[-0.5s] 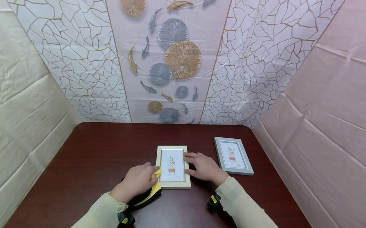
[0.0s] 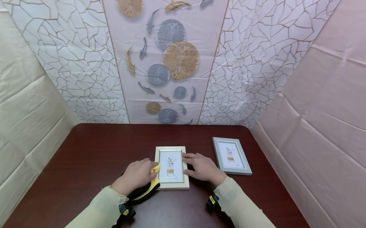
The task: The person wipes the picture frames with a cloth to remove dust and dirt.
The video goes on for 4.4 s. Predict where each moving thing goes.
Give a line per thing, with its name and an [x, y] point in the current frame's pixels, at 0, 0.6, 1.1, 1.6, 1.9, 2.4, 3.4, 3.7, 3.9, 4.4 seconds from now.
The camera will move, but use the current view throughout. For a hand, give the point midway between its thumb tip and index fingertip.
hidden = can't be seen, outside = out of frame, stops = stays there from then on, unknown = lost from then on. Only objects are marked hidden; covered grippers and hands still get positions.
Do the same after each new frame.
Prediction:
yellow and black cloth: [146, 186] [148, 175] [148, 169] [145, 164] [144, 162] [149, 158] [160, 157] [165, 157] stops
left hand: [160, 167] [161, 158] [161, 153] [159, 152] [160, 151] [164, 150] [177, 151] [181, 151] stops

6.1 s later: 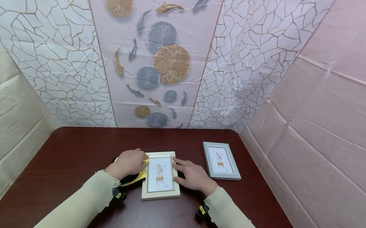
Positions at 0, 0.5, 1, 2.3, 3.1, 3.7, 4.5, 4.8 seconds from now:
yellow and black cloth: [134, 174] [134, 180] [133, 192] [131, 216] [134, 209] [134, 199] stops
left hand: [150, 162] [146, 169] [145, 176] [151, 193] [150, 193] [152, 187] [149, 182] [150, 185]

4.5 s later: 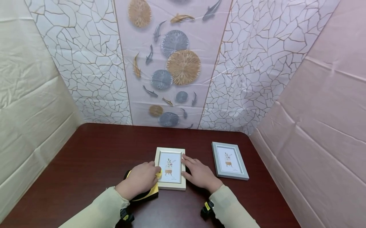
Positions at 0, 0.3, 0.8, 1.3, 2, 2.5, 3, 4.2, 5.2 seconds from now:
yellow and black cloth: [146, 187] [148, 187] [152, 180] [155, 172] [153, 166] [156, 166] [158, 169] [155, 188] [158, 193]
left hand: [160, 174] [161, 176] [162, 169] [163, 163] [165, 158] [167, 158] [167, 159] [167, 176] [171, 182]

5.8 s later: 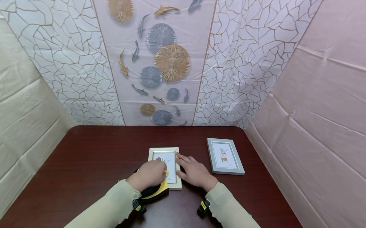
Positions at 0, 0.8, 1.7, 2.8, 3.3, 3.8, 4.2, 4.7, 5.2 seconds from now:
yellow and black cloth: [154, 187] [158, 175] [161, 170] [163, 174] [160, 180] [157, 187] [155, 191] [158, 192] [164, 192]
left hand: [167, 174] [168, 164] [171, 159] [172, 163] [168, 168] [167, 174] [167, 179] [171, 181] [175, 180]

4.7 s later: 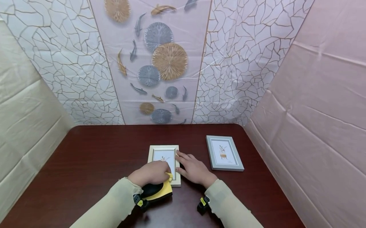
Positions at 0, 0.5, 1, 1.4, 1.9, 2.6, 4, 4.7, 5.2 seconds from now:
yellow and black cloth: [158, 189] [163, 189] [165, 182] [165, 177] [166, 172] [165, 167] [154, 184] [151, 188] [141, 190]
left hand: [170, 178] [174, 177] [173, 170] [173, 165] [174, 161] [175, 155] [165, 174] [166, 175] [161, 178]

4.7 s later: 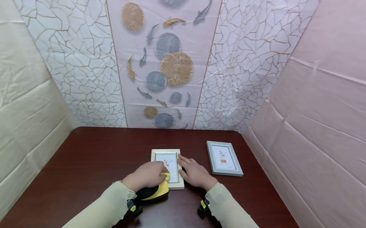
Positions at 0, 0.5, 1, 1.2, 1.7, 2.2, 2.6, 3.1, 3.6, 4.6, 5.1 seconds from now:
yellow and black cloth: [155, 189] [146, 191] [135, 196] [136, 196] [139, 196] [147, 197] [160, 197] [168, 197] [166, 202] [181, 189] [190, 184]
left hand: [170, 177] [165, 179] [154, 186] [155, 186] [156, 186] [164, 187] [175, 187] [181, 186] [182, 187] [187, 176] [194, 177]
right hand: [182, 163] [182, 163] [182, 163] [182, 163] [182, 163] [182, 163] [182, 163] [182, 163] [183, 165] [186, 189] [197, 184]

